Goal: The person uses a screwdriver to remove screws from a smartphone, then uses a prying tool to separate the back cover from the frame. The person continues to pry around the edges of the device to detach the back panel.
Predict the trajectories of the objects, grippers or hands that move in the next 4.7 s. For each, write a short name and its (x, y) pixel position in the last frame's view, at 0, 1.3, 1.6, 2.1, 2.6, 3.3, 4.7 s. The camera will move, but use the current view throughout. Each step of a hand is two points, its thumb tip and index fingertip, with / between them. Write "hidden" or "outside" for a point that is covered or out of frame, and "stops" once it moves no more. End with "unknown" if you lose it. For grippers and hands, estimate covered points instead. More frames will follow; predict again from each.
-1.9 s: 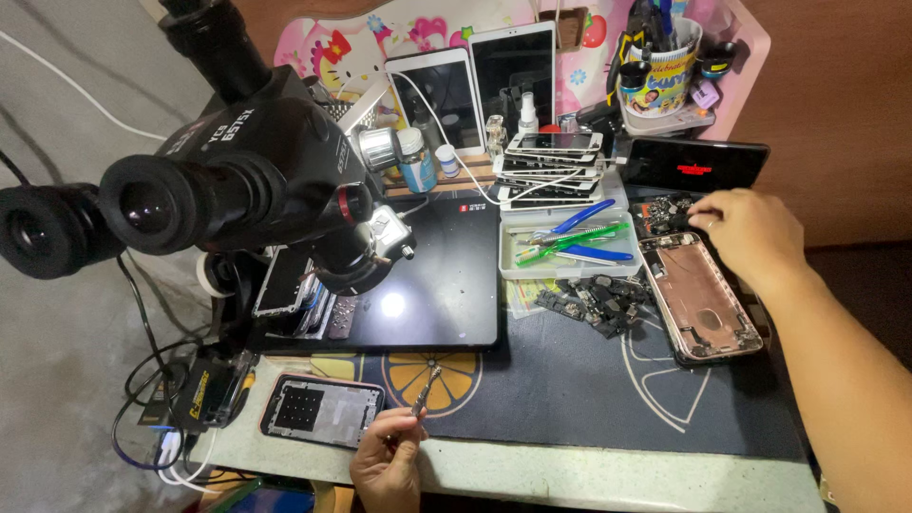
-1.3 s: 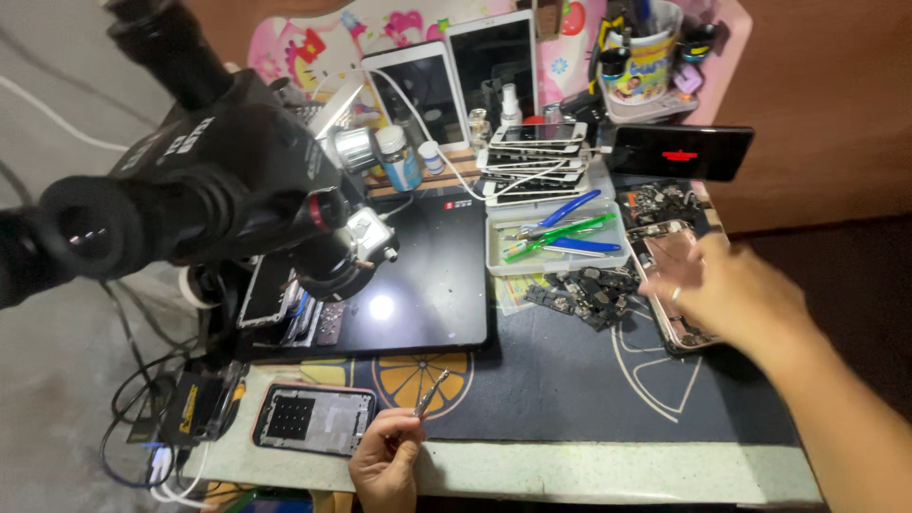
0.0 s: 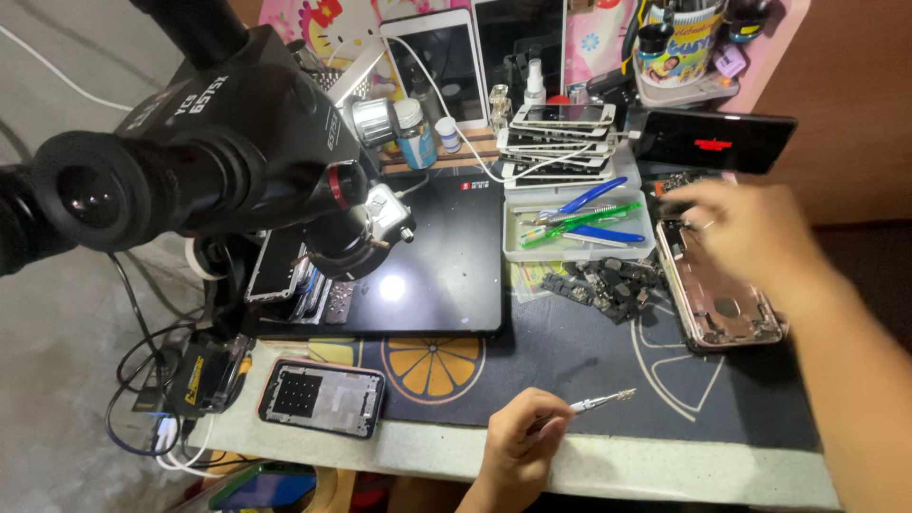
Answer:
silver precision screwdriver with red cap: (574, 409) (576, 331) (570, 329) stops
left hand: (562, 420)/(566, 415) (572, 341)/(574, 326) (569, 340)/(567, 322) (571, 337)/(573, 305) (576, 334)/(577, 309) (573, 336)/(573, 305) (563, 335)/(567, 304)
right hand: (686, 217)/(673, 196) (619, 305)/(611, 295) (614, 302)/(604, 292) (593, 312)/(580, 297) (591, 314)/(586, 295) (595, 308)/(587, 299) (609, 312)/(598, 290)

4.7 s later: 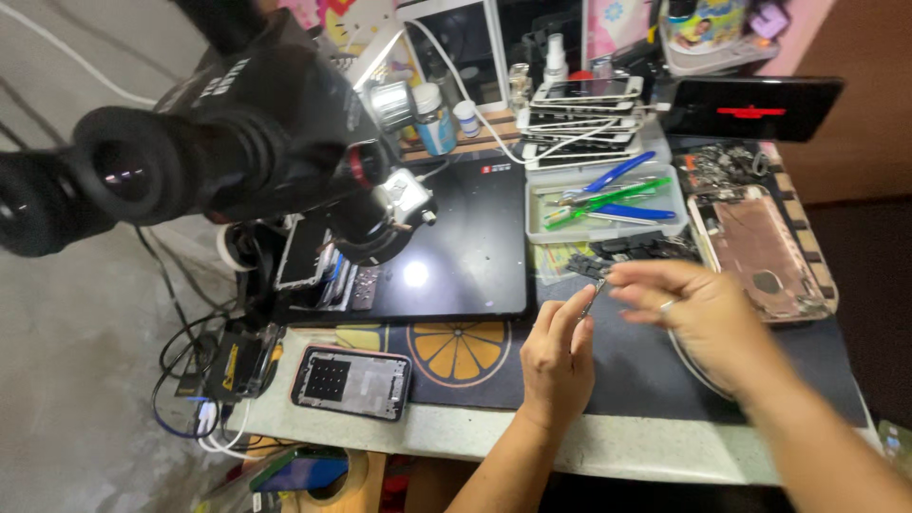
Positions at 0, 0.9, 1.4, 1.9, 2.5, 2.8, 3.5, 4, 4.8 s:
silver precision screwdriver with red cap: (587, 306) (595, 320) (586, 316) (584, 311) (586, 308) (580, 307) (581, 308) (580, 307) (579, 339)
right hand: (635, 291)/(623, 269) (620, 292)/(615, 285) (611, 292)/(603, 285) (602, 292)/(594, 288) (599, 291)/(600, 293) (601, 300)/(593, 301) (594, 297)/(590, 304) (731, 156)/(734, 165) (598, 295)/(590, 284)

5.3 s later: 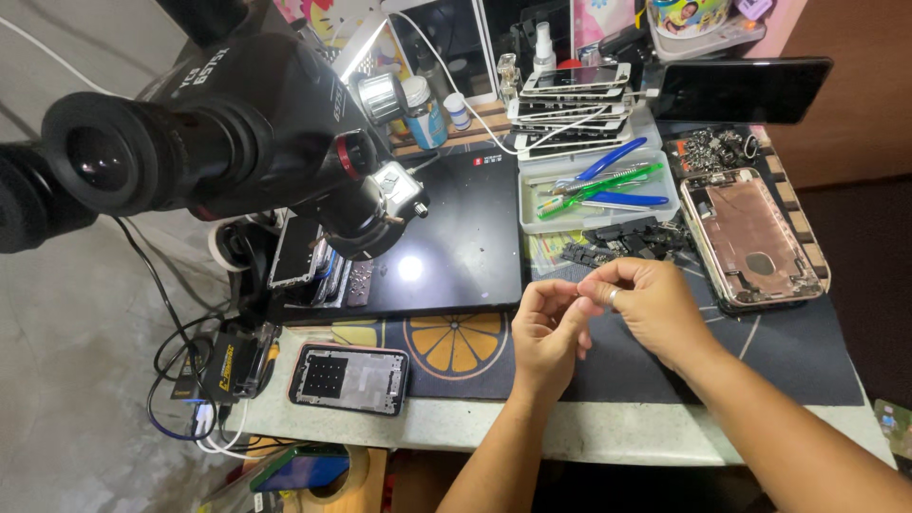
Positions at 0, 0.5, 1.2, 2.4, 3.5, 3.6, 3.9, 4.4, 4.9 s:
silver precision screwdriver with red cap: (579, 328) (576, 325) (572, 334) (574, 291) (570, 327) (569, 331) (566, 327) (566, 321) (571, 328)
left hand: (585, 301)/(575, 289) (573, 295)/(567, 295) (569, 293)/(567, 295) (574, 299)/(578, 273) (575, 298)/(576, 291) (572, 297)/(573, 290) (566, 297)/(567, 289) (564, 290)/(568, 279) (571, 295)/(573, 284)
right hand: (587, 286)/(585, 288) (581, 279)/(587, 291) (697, 186)/(705, 183) (590, 292)/(587, 281) (592, 285)/(586, 294) (591, 288)/(587, 290) (645, 279)/(630, 266) (735, 145)/(730, 140) (589, 289)/(590, 285)

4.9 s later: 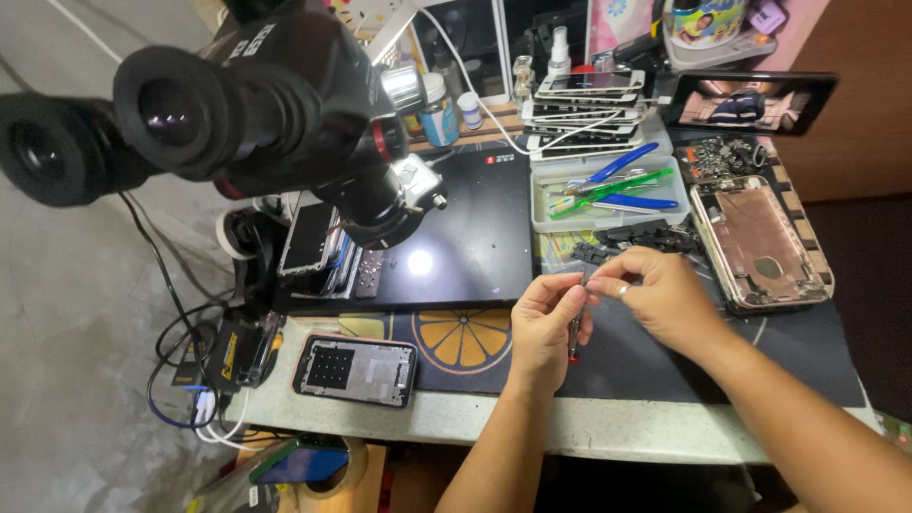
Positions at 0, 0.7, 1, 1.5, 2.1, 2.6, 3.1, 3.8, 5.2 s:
silver precision screwdriver with red cap: (577, 322) (576, 317) (578, 321) (578, 326) (575, 326) (580, 317) (585, 307) (595, 296) (537, 407)
left hand: (578, 289)/(580, 279) (578, 289)/(580, 279) (578, 287)/(588, 274) (581, 289)/(583, 284) (581, 291)/(583, 284) (593, 297)/(595, 293) (582, 288)/(587, 280) (591, 290)/(601, 296) (516, 420)/(510, 403)
right hand: (595, 284)/(596, 280) (714, 162)/(727, 159) (603, 281)/(592, 270) (593, 283)/(588, 276) (596, 290)/(592, 283) (610, 296)/(613, 294) (714, 179)/(720, 181) (606, 303)/(599, 286) (587, 407)/(552, 390)

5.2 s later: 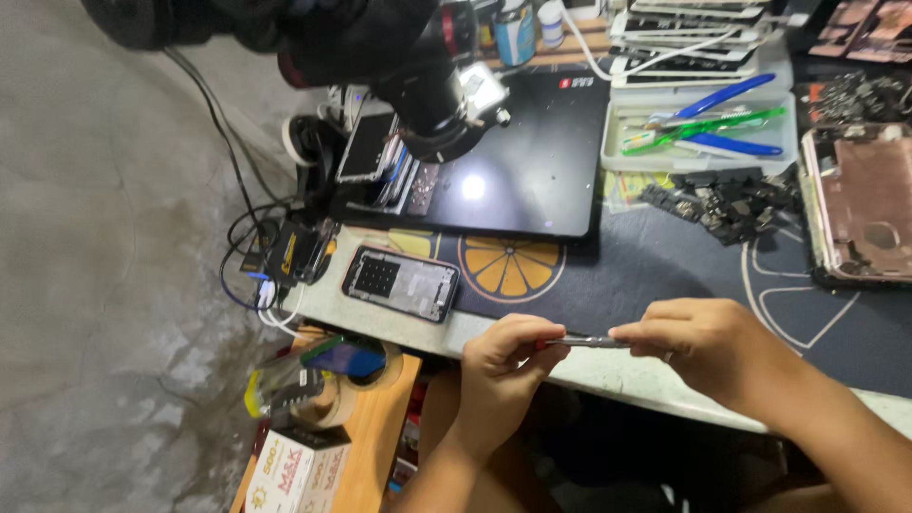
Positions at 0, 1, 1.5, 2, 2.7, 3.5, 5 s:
silver precision screwdriver with red cap: (587, 342) (602, 306) (602, 311) (662, 258) (690, 221) (780, 294) (628, 321)
light blue smartphone with exposed metal frame: (402, 284) (402, 284) (402, 284) (399, 293) (575, 300) (674, 307) (650, 320)
left hand: (563, 350)/(560, 332) (570, 312)/(535, 302) (583, 321)/(550, 313) (451, 328)/(432, 308) (472, 296)/(485, 294) (573, 294)/(583, 283) (606, 332)/(601, 298)
right hand: (642, 351)/(607, 329) (647, 315)/(635, 297) (640, 317)/(633, 302) (694, 279)/(681, 257) (687, 271)/(675, 278) (779, 304)/(757, 302) (673, 345)/(686, 322)

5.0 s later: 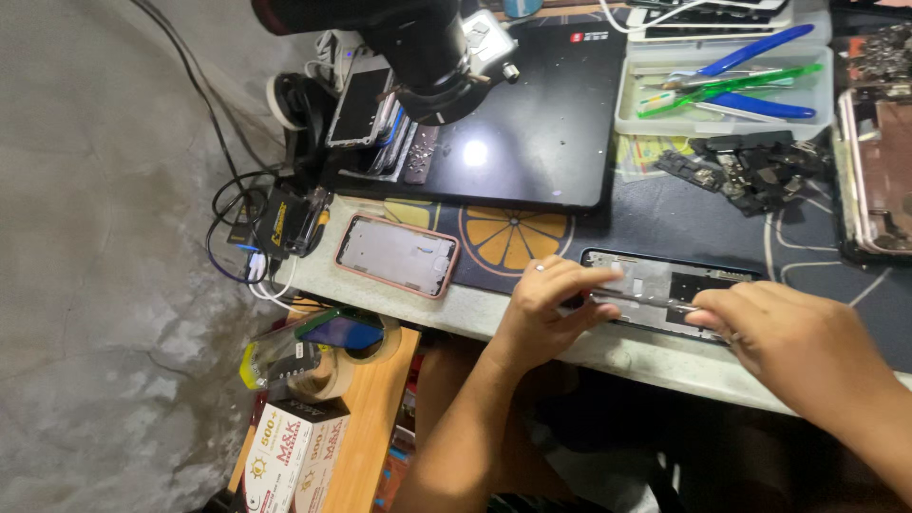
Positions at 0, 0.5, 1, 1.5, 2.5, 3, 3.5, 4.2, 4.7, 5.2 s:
silver precision screwdriver with red cap: (641, 299) (623, 299) (726, 234) (804, 218) (647, 283) (520, 261) (523, 263) (545, 244) stops
light blue smartphone with exposed metal frame: (670, 296) (670, 296) (670, 296) (670, 296) (670, 296) (660, 315) (683, 304) (688, 312) (732, 305) (732, 307)
left hand: (618, 311)/(613, 275) (616, 310)/(604, 296) (421, 261)/(416, 243) (441, 264)/(434, 269) (608, 279)/(615, 275) (482, 247)/(494, 240) (486, 246)/(497, 239) (520, 248)/(508, 235) (521, 249)/(511, 238) (523, 248)/(513, 240)
right hand: (689, 324)/(703, 300) (667, 320)/(649, 284) (748, 254)/(737, 231) (789, 239)/(807, 237) (696, 324)/(692, 249) (701, 343)/(731, 276) (732, 312)/(750, 292) (758, 330)/(762, 311) (797, 325)/(809, 321) (791, 336)/(812, 324)

